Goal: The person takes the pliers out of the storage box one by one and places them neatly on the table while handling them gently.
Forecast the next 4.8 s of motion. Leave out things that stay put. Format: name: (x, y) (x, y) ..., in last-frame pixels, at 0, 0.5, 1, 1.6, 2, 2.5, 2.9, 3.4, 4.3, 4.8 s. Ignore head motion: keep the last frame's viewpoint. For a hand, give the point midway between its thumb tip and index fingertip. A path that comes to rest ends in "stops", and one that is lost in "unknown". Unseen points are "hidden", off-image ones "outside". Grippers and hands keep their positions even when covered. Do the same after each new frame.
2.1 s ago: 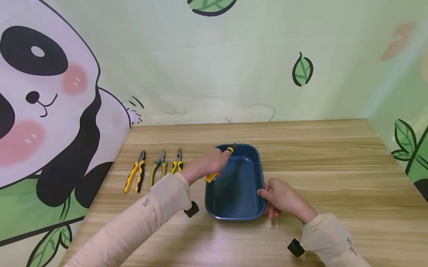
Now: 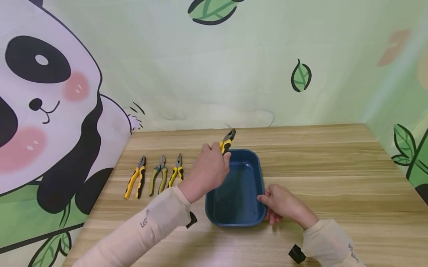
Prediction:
yellow and black combination pliers: (221, 151) (217, 152) (211, 152) (200, 149) (190, 149) (181, 148) (175, 148) (172, 147) (174, 145) (176, 143)
left hand: (220, 152) (216, 151) (210, 150) (200, 149) (191, 148) (183, 147) (177, 148) (174, 148) (175, 146) (179, 145)

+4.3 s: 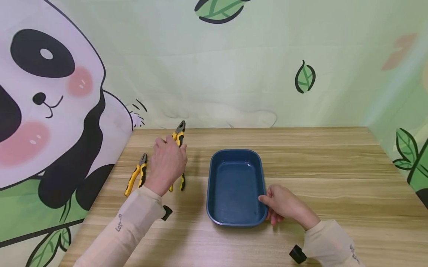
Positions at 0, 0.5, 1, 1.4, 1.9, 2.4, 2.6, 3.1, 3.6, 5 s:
yellow and black combination pliers: (177, 143) (179, 142) (181, 145) (185, 149) (187, 154) (190, 157) (191, 159) (193, 162) (195, 164) (196, 168)
left hand: (178, 144) (181, 144) (183, 144) (186, 147) (188, 151) (191, 156) (191, 156) (193, 158) (195, 161) (199, 167)

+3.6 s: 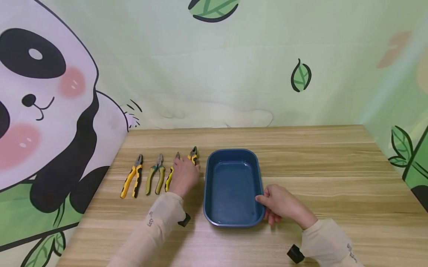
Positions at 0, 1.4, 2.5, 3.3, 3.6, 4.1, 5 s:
left hand: (192, 162) (196, 167) (197, 170) stops

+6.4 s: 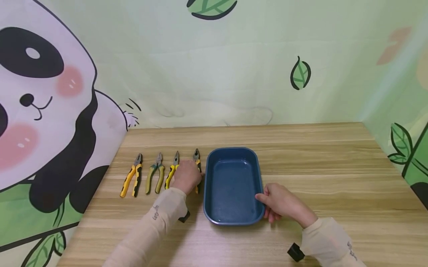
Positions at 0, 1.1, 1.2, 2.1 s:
right hand: (254, 195) (252, 194) (252, 194) (249, 188)

